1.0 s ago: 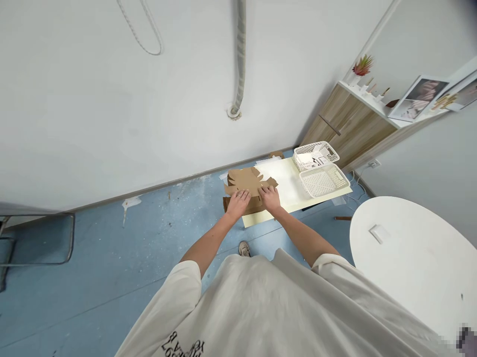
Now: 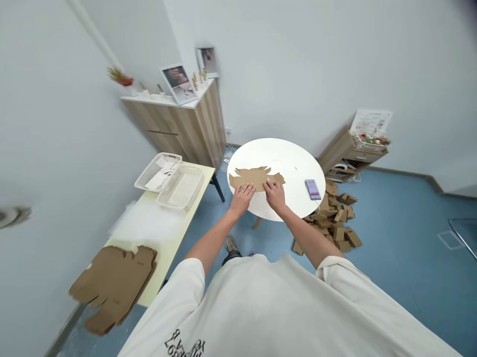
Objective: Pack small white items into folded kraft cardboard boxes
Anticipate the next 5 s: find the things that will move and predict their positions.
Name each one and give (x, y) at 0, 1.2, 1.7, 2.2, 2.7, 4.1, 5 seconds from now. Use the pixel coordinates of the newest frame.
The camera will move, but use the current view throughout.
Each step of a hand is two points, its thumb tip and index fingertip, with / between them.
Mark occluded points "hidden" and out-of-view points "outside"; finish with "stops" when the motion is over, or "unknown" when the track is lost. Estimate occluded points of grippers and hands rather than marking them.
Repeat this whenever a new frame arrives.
kraft cardboard box: (256, 179) (273, 184) (277, 181) stops
left hand: (248, 196)/(257, 188) (265, 196)/(269, 195) (269, 194)/(273, 187) (269, 192)/(275, 186) (262, 191)/(266, 180) (267, 194)/(268, 188) (267, 193)/(270, 188)

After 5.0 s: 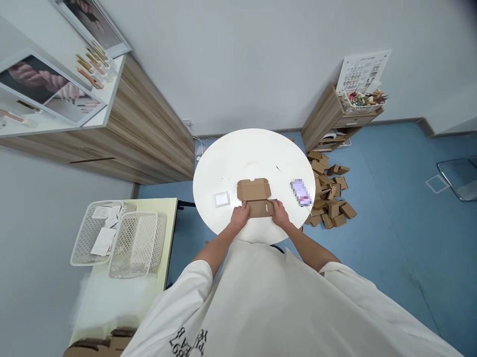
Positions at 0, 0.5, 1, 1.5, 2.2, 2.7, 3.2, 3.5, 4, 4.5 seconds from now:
small plastic case with white insert: (222, 199) (222, 199) (222, 199) (222, 199) (222, 199) (221, 198) (228, 198) (249, 206) stops
left hand: (247, 217)/(250, 208) (247, 217)/(249, 211) (247, 217)/(248, 210) (247, 217)/(248, 210) (244, 213)/(246, 206) (222, 200)/(215, 198) (225, 199)/(221, 199) (245, 207)/(241, 205) (248, 210)/(248, 207) (230, 193)/(229, 193)
right hand: (274, 214)/(271, 201) (270, 208)/(267, 198) (263, 212)/(264, 209) (259, 215)/(266, 212) (265, 214)/(260, 199) (265, 214)/(260, 199) (265, 214)/(259, 196) (262, 214)/(256, 196) (262, 215)/(256, 197) (266, 196)/(270, 188)

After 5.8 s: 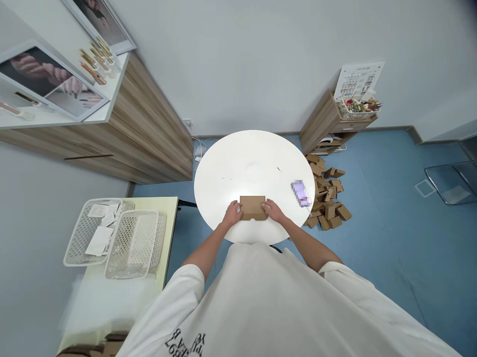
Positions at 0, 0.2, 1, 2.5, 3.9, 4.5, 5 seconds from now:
kraft cardboard box: (253, 207) (252, 207) (253, 202) (253, 203) (303, 202) hidden hidden
left hand: (242, 211)/(243, 206) (242, 220)/(241, 207) (240, 203)/(240, 198) (241, 213)/(240, 199) (290, 214)/(291, 200) (325, 208)/(328, 197) (302, 212)/(303, 203)
right hand: (263, 204)/(262, 203) (263, 213)/(263, 204) (266, 202)/(265, 196) (263, 207)/(266, 196) (310, 214)/(312, 204) (344, 216)/(340, 207) (326, 215)/(320, 209)

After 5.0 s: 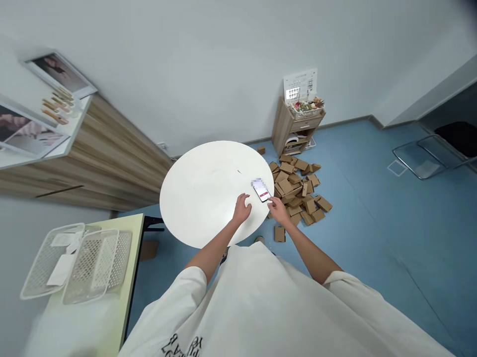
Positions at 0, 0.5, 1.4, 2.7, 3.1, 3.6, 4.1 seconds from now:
small clear hinged plastic case: hidden hidden hidden (50, 317) (58, 291) (165, 227) (203, 219)
left hand: (249, 205)/(250, 196) (217, 220)/(219, 212) (134, 266)/(132, 258) (51, 327)/(49, 312) (60, 300)/(59, 286) (165, 233)/(166, 226) (201, 228)/(202, 221)
right hand: (269, 203)/(267, 199) (235, 215)/(234, 211) (148, 247)/(146, 245) (81, 297)/(83, 292) (84, 274)/(84, 270) (177, 220)/(177, 218) (214, 219)/(213, 213)

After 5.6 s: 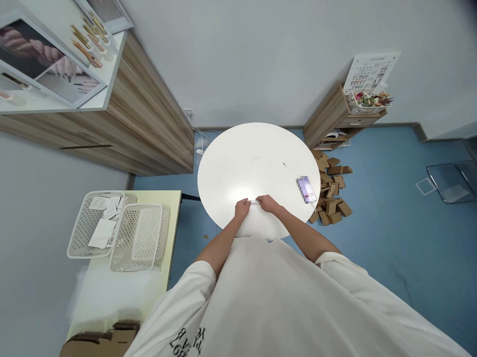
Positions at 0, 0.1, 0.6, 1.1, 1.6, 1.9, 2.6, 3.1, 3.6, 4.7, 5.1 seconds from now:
white card of press-on nails: hidden hidden hidden hidden hidden hidden hidden (114, 210) (109, 212) (229, 190) (255, 205)
left hand: (250, 202)/(249, 199) (250, 202)/(249, 199) (250, 209)/(249, 201) (252, 216)/(250, 207) (237, 212)/(238, 206) (208, 213)/(208, 207) (109, 223)/(109, 217) (112, 214)/(106, 211) (106, 214)/(95, 210) (228, 198)/(222, 183) unknown

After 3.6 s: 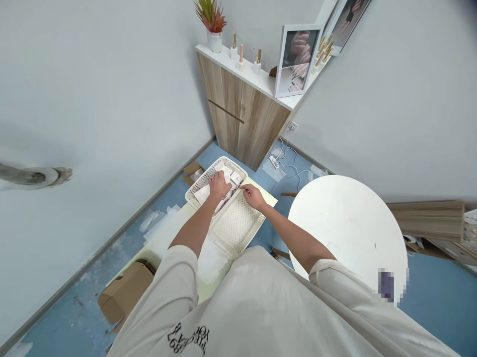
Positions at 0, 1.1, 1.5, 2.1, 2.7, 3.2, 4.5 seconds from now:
small clear hinged plastic case: (349, 268) (349, 268) (349, 268) (339, 261) (343, 258) (338, 259) (308, 234)
white card of press-on nails: (224, 179) (332, 240) (335, 265) (327, 263) (332, 258) (332, 256) (308, 234)
left hand: (229, 184)/(225, 175) (339, 253)/(343, 236) unknown
right hand: (246, 191)/(239, 189) (346, 249)/(347, 244) (353, 274)/(350, 269) (346, 268)/(341, 261) (359, 261)/(352, 253) (343, 274)/(340, 262) (314, 262)/(316, 250)

